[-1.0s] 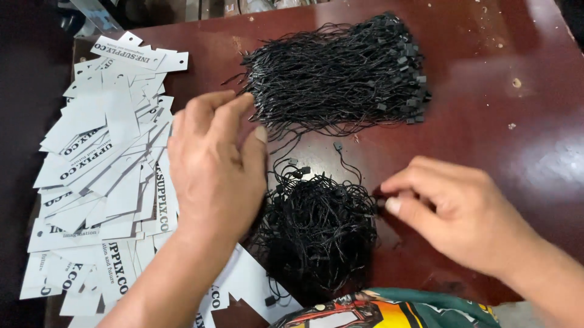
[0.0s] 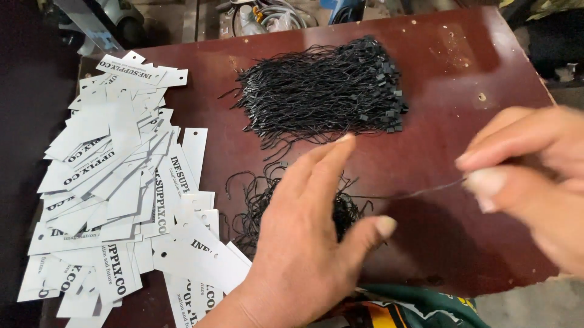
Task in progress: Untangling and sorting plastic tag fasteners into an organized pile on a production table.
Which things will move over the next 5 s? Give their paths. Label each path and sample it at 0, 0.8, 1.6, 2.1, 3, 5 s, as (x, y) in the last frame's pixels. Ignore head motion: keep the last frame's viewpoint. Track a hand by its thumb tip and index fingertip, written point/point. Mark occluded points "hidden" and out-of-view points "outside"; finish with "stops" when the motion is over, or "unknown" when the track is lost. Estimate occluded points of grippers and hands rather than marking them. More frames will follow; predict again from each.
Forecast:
black string tag fastener: (409, 194) hidden (365, 180) (330, 91) hidden hidden
black string tag fastener: hidden hidden hidden hidden (352, 208) (419, 162)
left hand: (380, 217)/(352, 150) (301, 244)/(333, 188) (285, 196)/(287, 209) (252, 101)/(247, 109) (320, 197)/(318, 183) (320, 198)/(328, 209)
right hand: (484, 173)/(481, 157) (537, 116)/(540, 106) (443, 143)/(447, 134) (409, 76)/(407, 70) (371, 219)/(357, 208) (539, 125)/(534, 123)

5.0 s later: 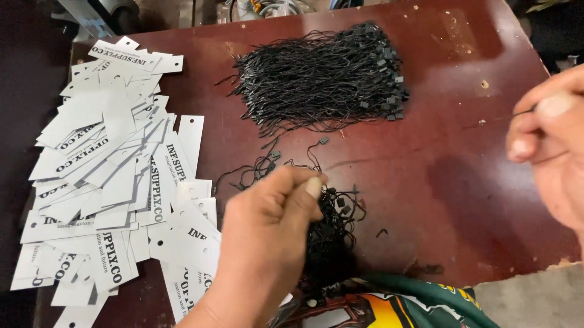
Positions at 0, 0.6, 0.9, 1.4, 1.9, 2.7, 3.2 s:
black string tag fastener: (420, 148) (350, 174) (348, 173) (344, 156) (338, 86) hidden hidden
left hand: (318, 183)/(326, 194) (283, 186)/(286, 190) (282, 184)/(289, 174) (260, 173)/(259, 160) (248, 97)/(245, 107) (265, 128)/(259, 105) (311, 207)/(314, 198)
right hand: (543, 111)/(538, 109) (414, 157)/(408, 151) (410, 158)/(405, 151) (417, 149)/(418, 140) (426, 78)/(424, 72) (395, 126)/(387, 120) (349, 204)/(351, 208)

